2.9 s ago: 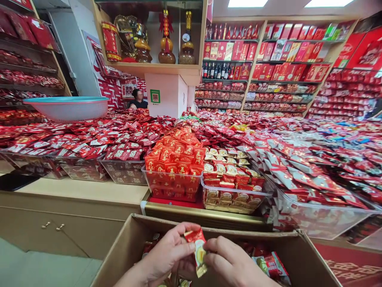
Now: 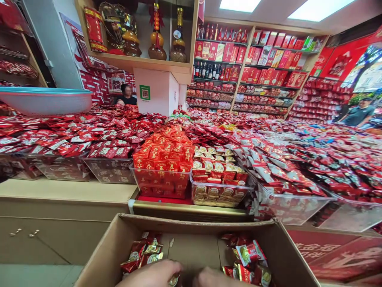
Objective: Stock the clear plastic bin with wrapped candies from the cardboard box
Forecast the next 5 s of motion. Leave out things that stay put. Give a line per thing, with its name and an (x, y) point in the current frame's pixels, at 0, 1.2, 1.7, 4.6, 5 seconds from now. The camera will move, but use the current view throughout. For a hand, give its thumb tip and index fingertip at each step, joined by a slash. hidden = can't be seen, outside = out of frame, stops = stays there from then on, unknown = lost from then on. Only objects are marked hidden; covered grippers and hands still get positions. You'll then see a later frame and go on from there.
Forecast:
red and gold wrapped candy: hidden (192, 247) (200, 196) hidden hidden
left hand: outside/(183, 283) (193, 245)/(194, 256) (175, 221)/(186, 240) outside (184, 278)/(191, 254)
right hand: outside (194, 243)/(196, 245) (215, 207)/(209, 207) outside/(179, 285) (203, 230)/(203, 221)

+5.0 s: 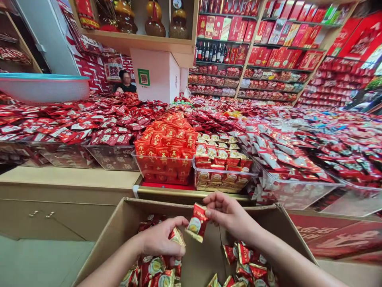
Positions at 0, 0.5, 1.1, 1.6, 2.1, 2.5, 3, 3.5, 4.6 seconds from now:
red and gold wrapped candy: (197, 222) (197, 216) (195, 207) (203, 152) (202, 157) (203, 160) stops
red and gold wrapped candy: (177, 239) (170, 239) (170, 229) (172, 237) (172, 232) (171, 228) (185, 230) (192, 213) (229, 149)
left hand: (187, 254)/(194, 233) (185, 214)/(195, 211) (186, 219)/(185, 201) (181, 211)/(180, 200) (182, 212)/(184, 205) (174, 202)/(180, 204) (182, 211)/(188, 209) (190, 216)/(193, 211) (187, 217)/(187, 202)
right hand: (205, 212)/(205, 204) (208, 217)/(207, 219) (204, 206)/(203, 203) (209, 151)/(202, 152) (204, 155)/(199, 157) (199, 186)/(199, 186) (189, 223)/(194, 227) (199, 215)/(198, 216) (236, 150)/(236, 147)

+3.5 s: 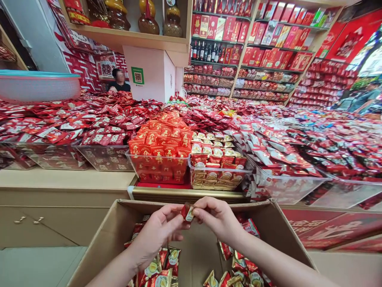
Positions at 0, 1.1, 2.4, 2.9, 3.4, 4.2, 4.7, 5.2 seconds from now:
red and gold wrapped candy: (188, 212) (224, 148) (224, 157) (228, 160) stops
red and gold wrapped candy: hidden hidden hidden hidden hidden (191, 228) (189, 228) (215, 194)
left hand: (186, 215)/(189, 209) (183, 216)/(183, 201) (187, 240)/(193, 233) unknown
right hand: (195, 213)/(193, 215) (230, 148)/(230, 146) (220, 157)/(218, 153) unknown

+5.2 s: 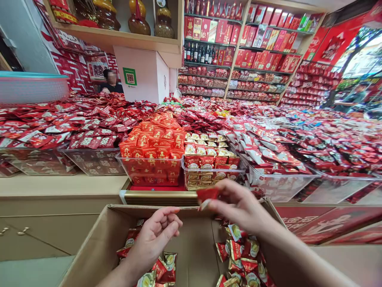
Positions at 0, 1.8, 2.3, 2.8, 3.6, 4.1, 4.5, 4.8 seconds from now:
red and gold wrapped candy: (207, 196) (221, 162) (219, 163) stops
left hand: (177, 222)/(180, 211) (184, 244)/(188, 235) unknown
right hand: (211, 204)/(211, 197) (224, 163)/(221, 158) (193, 265)/(191, 265) (186, 245)/(188, 245) (208, 154)/(204, 154) (217, 156)/(213, 158) (218, 157)/(213, 158) (219, 158)/(214, 159)

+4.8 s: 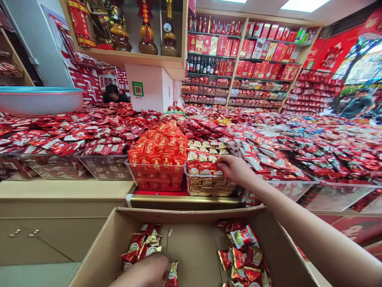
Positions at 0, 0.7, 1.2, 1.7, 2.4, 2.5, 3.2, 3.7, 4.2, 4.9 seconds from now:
red and gold wrapped candy: hidden (188, 238) (187, 245) (211, 209) (225, 163) (226, 165) (225, 166) (225, 165) (224, 164) (222, 159)
left hand: outside (185, 229)/(185, 231) (186, 234)/(186, 230) (190, 217)/(191, 218) (220, 165)/(210, 166) (221, 164)/(211, 166) (217, 163)/(211, 164) (216, 164)/(210, 165) (218, 163)/(210, 164) (227, 169)/(217, 162)
right hand: (220, 164)/(216, 165) (191, 238)/(190, 230) (196, 228)/(191, 227) (220, 199)/(217, 200) (230, 164)/(227, 162) (233, 165)/(227, 162) (227, 166)/(222, 163) (226, 159)/(219, 159) (229, 164)/(220, 161) (230, 160)/(225, 160)

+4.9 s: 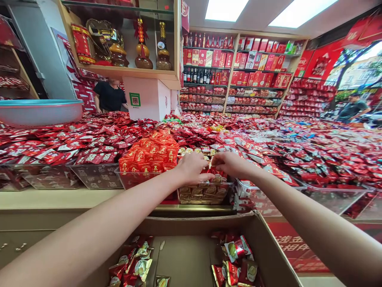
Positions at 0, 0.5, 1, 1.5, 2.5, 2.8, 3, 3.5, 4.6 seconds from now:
red and gold wrapped candy: (213, 167) (216, 172) (217, 175) (216, 176) (213, 177) (215, 177) stops
left hand: (214, 177)/(206, 170) (219, 180)/(212, 172) (207, 175)/(201, 174) (199, 175)/(203, 172) (194, 177)/(191, 173) (195, 178)/(191, 173) (195, 177)/(195, 168) (181, 279)/(179, 283) (181, 251)/(188, 253)
right hand: (218, 168)/(213, 168) (218, 170)/(214, 169) (218, 170)/(214, 170) (218, 170)/(210, 170) (210, 171)/(207, 172) (211, 172)/(208, 171) (213, 165)/(212, 163) outside (187, 242)/(189, 242)

